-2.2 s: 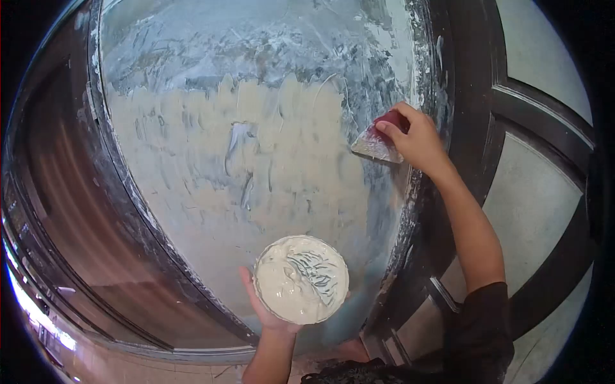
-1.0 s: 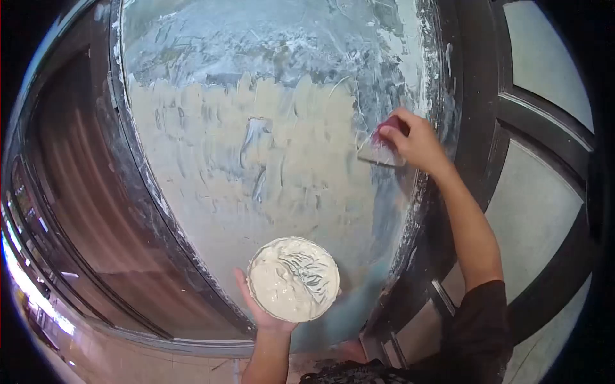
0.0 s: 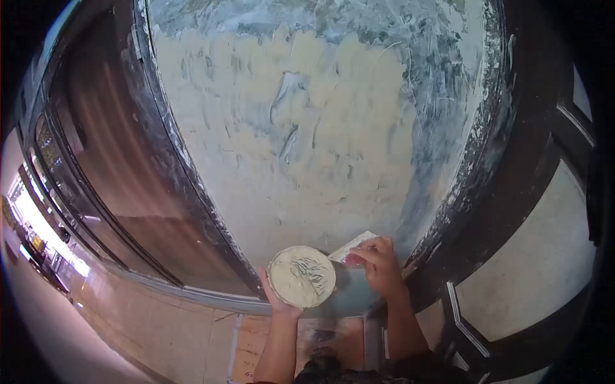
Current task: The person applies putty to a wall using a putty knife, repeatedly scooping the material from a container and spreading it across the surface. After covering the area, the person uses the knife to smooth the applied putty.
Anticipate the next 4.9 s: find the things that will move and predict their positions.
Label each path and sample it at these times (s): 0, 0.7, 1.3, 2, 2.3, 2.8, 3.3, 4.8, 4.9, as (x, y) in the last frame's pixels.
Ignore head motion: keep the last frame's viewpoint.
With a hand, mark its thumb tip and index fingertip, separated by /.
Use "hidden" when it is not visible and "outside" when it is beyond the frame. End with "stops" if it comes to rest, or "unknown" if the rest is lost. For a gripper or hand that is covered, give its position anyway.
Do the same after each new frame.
round container of putty: (301, 276) (274, 301) (263, 301) (268, 309) (274, 312) (296, 296) (317, 281) (333, 281) (331, 282)
red putty knife: (355, 251) (316, 295) (312, 314) (311, 311) (314, 308) (335, 292) (358, 273) (448, 174) (441, 165)
left hand: (257, 269)/(292, 253) (241, 285)/(277, 281) (231, 279)/(270, 281) (234, 283)/(276, 288) (242, 284)/(283, 290) (262, 269)/(304, 274) (282, 255)/(325, 258) (291, 258)/(333, 253) (290, 259)/(332, 254)
right hand: (364, 260)/(352, 253) (320, 306)/(311, 303) (314, 329)/(308, 324) (305, 330)/(297, 323) (308, 328)/(301, 321) (332, 309)/(325, 304) (357, 290)/(349, 283) (452, 170)/(464, 160) (446, 163)/(456, 154)

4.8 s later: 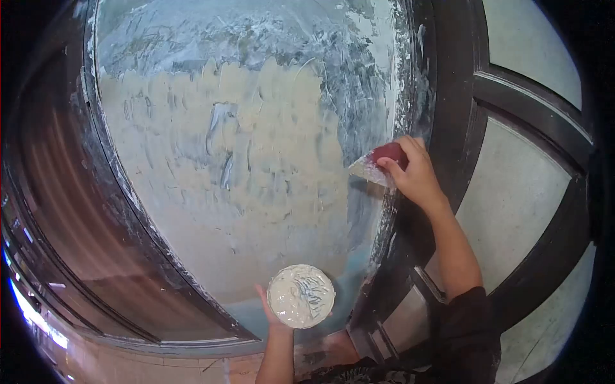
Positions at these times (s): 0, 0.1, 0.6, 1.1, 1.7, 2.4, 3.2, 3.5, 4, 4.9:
round container of putty: (301, 297) (299, 298) (292, 300) (293, 300) (292, 301) (288, 301) (277, 283) (268, 273) (276, 280) (288, 271)
red putty knife: (380, 164) (371, 158) (367, 153) (366, 139) (368, 149) (367, 149) (337, 171) (311, 213) (297, 214) (321, 221)
left hand: (254, 285)/(293, 269) (253, 286)/(292, 271) (247, 288)/(284, 274) (246, 289)/(283, 275) (245, 291)/(281, 276) (241, 291)/(279, 274) (219, 276)/(268, 248) (203, 266)/(261, 236) (204, 267)/(262, 238) (221, 256)/(278, 229)
right hand: (383, 160)/(392, 147) (376, 155)/(384, 144) (369, 150)/(377, 141) (370, 137)/(376, 128) (373, 146)/(379, 136) (370, 149)/(372, 138) (367, 172)/(353, 164) (332, 252)/(316, 249) (327, 256)/(308, 249) (344, 230)/(332, 226)

